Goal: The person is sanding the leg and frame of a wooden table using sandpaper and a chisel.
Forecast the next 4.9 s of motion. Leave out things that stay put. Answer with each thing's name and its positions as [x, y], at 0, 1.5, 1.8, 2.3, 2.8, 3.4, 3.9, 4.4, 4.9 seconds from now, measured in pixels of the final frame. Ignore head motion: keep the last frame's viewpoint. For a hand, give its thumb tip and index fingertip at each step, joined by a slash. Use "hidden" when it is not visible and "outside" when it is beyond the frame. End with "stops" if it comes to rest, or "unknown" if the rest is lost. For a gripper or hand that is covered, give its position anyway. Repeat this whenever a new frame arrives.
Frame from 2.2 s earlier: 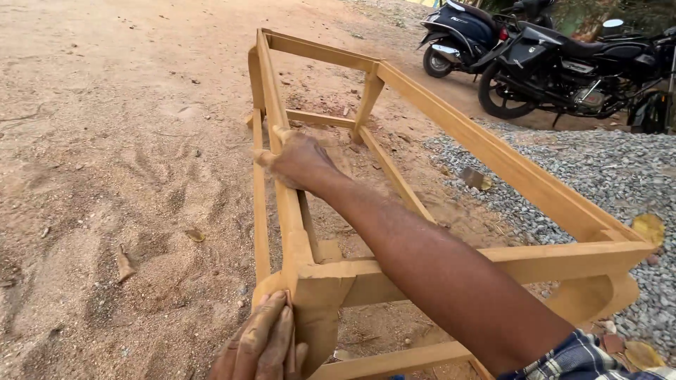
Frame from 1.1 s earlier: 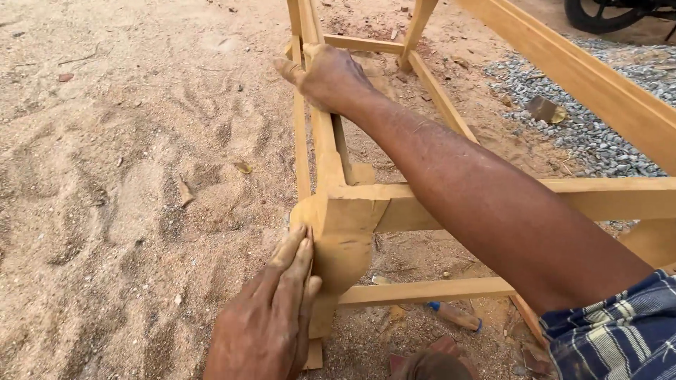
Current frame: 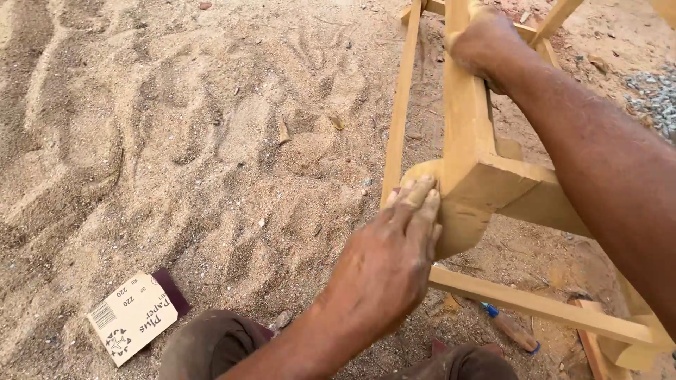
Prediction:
small folded piece of maroon sandpaper: [436, 186] [428, 161] [437, 179] hidden hidden hidden hidden hidden hidden
left hand: [435, 225]/[425, 191] [450, 158]/[432, 171] [450, 163]/[431, 167] [447, 136]/[423, 128] [423, 150]/[425, 137] [426, 131]/[430, 124] [421, 179]/[422, 159] [424, 142]/[423, 129] [427, 185]/[421, 177]
right hand: [455, 42]/[479, 38] [451, 32]/[483, 20] [456, 29]/[486, 19] [458, 15]/[476, 30] [452, 13]/[469, 30] [450, 18]/[465, 30] [451, 19]/[472, 18] stops

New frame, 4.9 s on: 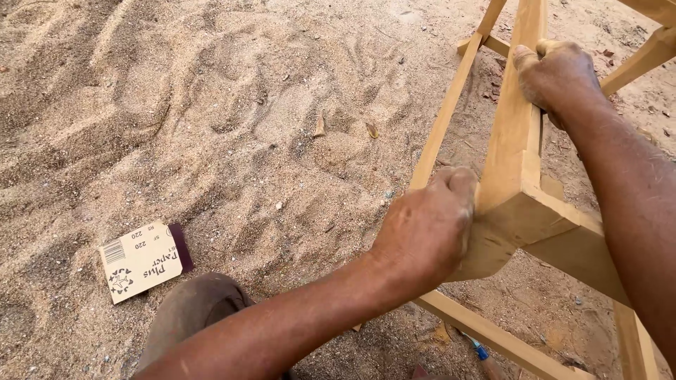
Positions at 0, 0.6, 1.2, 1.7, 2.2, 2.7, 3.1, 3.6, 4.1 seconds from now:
small folded piece of maroon sandpaper: hidden hidden hidden hidden hidden hidden hidden [431, 219] [461, 181]
left hand: [463, 203]/[458, 194] [455, 176]/[459, 169] [475, 170]/[469, 156] [458, 198]/[455, 181] [461, 173]/[466, 167] [453, 178]/[451, 172] [451, 186]/[441, 184] [438, 211]/[423, 218] [468, 165]/[451, 173]
right hand: [520, 53]/[537, 55] [513, 56]/[532, 60] [510, 62]/[536, 59] [510, 63]/[537, 53] [508, 67]/[536, 57] [507, 66]/[538, 53] [510, 65]/[544, 48] stops

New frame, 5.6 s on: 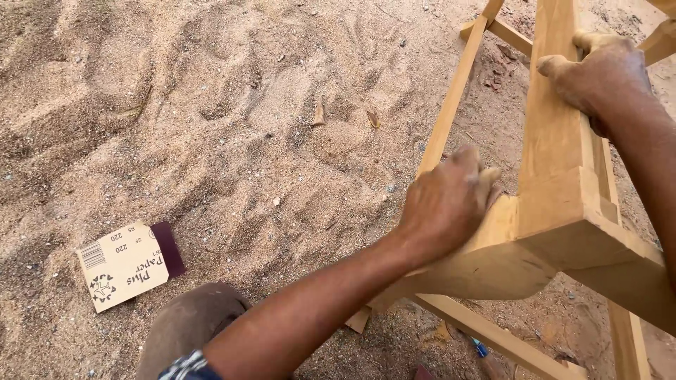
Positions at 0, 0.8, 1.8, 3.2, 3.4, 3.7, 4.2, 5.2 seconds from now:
small folded piece of maroon sandpaper: [493, 194] hidden hidden hidden hidden hidden hidden [444, 238]
left hand: [498, 172]/[473, 177] [496, 177]/[485, 163] [491, 213]/[483, 197] [479, 162]/[471, 147] [481, 155]/[471, 143] [469, 192]/[462, 181] [484, 177]/[462, 174] [451, 226]/[442, 223]
right hand: [547, 66]/[583, 43] [540, 72]/[576, 46] [549, 77]/[580, 82] unknown

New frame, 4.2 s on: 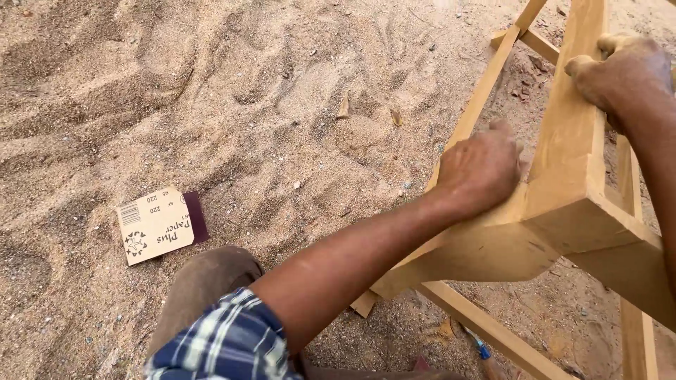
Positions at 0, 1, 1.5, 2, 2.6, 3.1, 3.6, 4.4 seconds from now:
small folded piece of maroon sandpaper: hidden [478, 214] [475, 227] [516, 184] [493, 223] [523, 208] [551, 174] [547, 177]
left hand: [520, 158]/[499, 156] [485, 202]/[476, 201] [479, 209]/[471, 214] [511, 178]/[491, 188] [506, 199]/[482, 205] [537, 184]/[509, 190] [557, 142]/[531, 150] [552, 151]/[532, 148]
right hand: [578, 68]/[613, 44] [607, 57]/[614, 57] [607, 54]/[613, 54] [600, 56]/[608, 54] [600, 58]/[603, 49] [587, 61]/[618, 34] [585, 66]/[618, 39] [593, 56]/[619, 32]

